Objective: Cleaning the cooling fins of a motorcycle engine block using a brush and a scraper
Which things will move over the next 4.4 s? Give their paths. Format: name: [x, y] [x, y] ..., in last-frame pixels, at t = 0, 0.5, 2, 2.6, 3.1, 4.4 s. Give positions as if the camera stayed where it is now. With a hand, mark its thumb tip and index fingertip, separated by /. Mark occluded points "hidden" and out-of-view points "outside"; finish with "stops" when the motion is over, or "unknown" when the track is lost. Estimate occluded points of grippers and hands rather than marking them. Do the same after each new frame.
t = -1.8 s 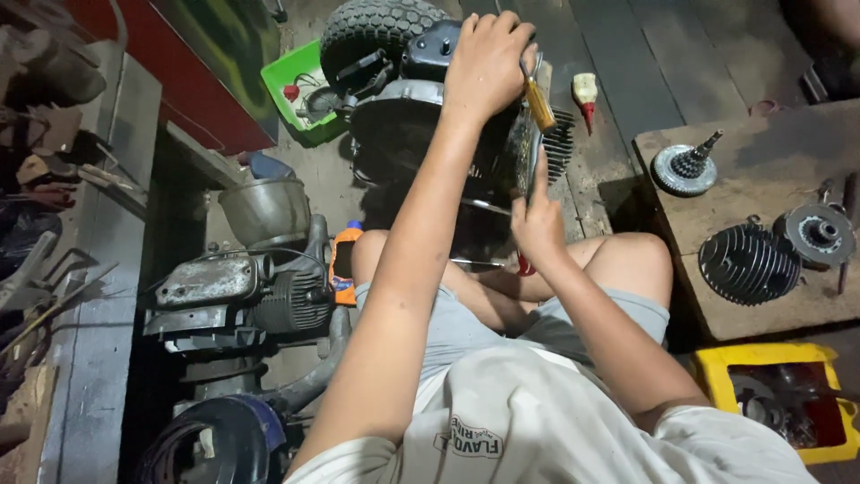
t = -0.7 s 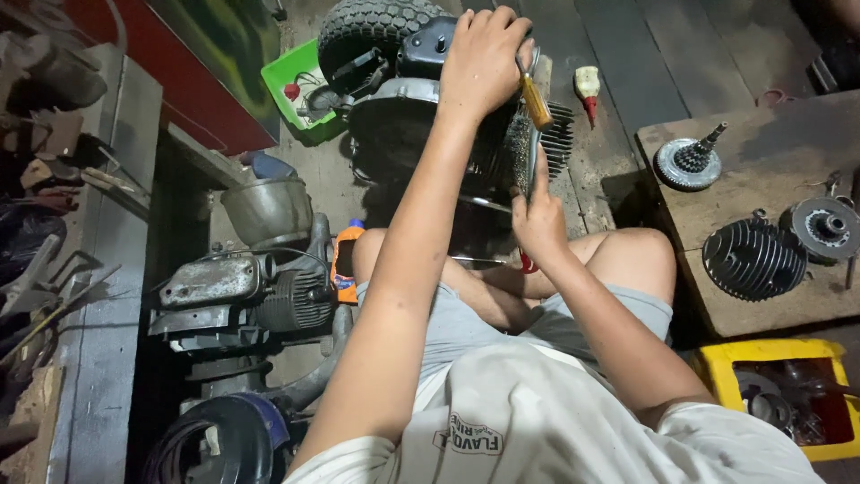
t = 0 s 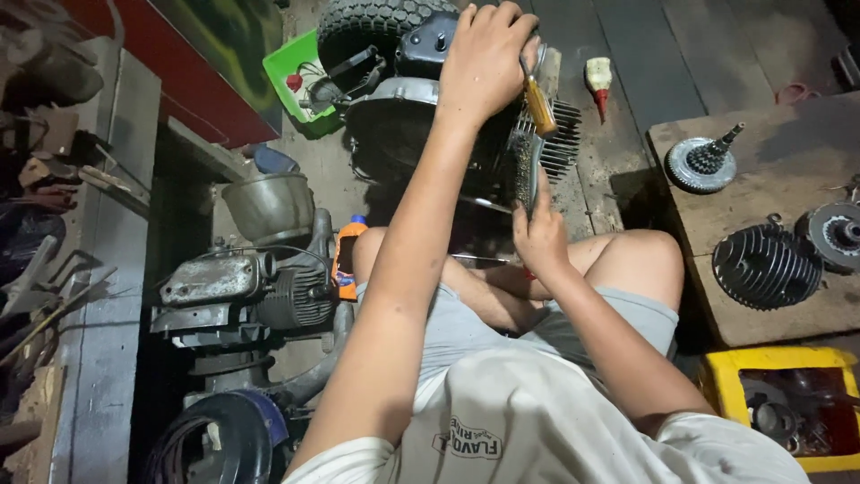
wire brush with red handle: [529, 188] [531, 181] [528, 179] [531, 164] [533, 169] [536, 171]
left hand: [533, 35]/[529, 17] [532, 37]/[530, 23] [533, 40]/[529, 27] [532, 38]/[527, 26] [534, 39]/[531, 26] [539, 46]/[535, 35]
right hand: [523, 208]/[543, 165] [527, 202]/[548, 151] [521, 206]/[541, 162] [531, 197]/[546, 146] stops

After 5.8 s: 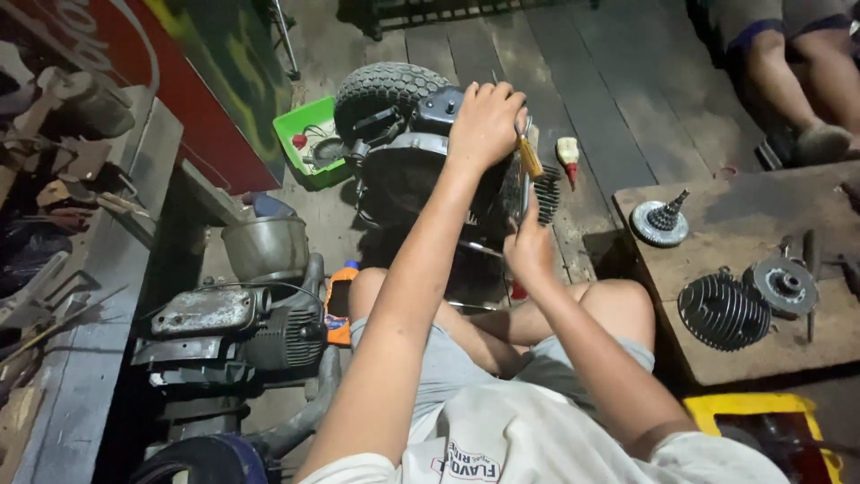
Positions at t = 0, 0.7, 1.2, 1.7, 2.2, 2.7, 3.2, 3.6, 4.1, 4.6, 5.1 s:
right hand: [522, 237]/[537, 189] [511, 249]/[526, 206] [520, 240]/[534, 199] [524, 236]/[540, 187] [523, 231]/[539, 184] [522, 225]/[542, 182] [524, 235]/[540, 188] [527, 229]/[543, 182] [525, 236]/[541, 186] [520, 238]/[537, 192] [515, 245]/[531, 201]

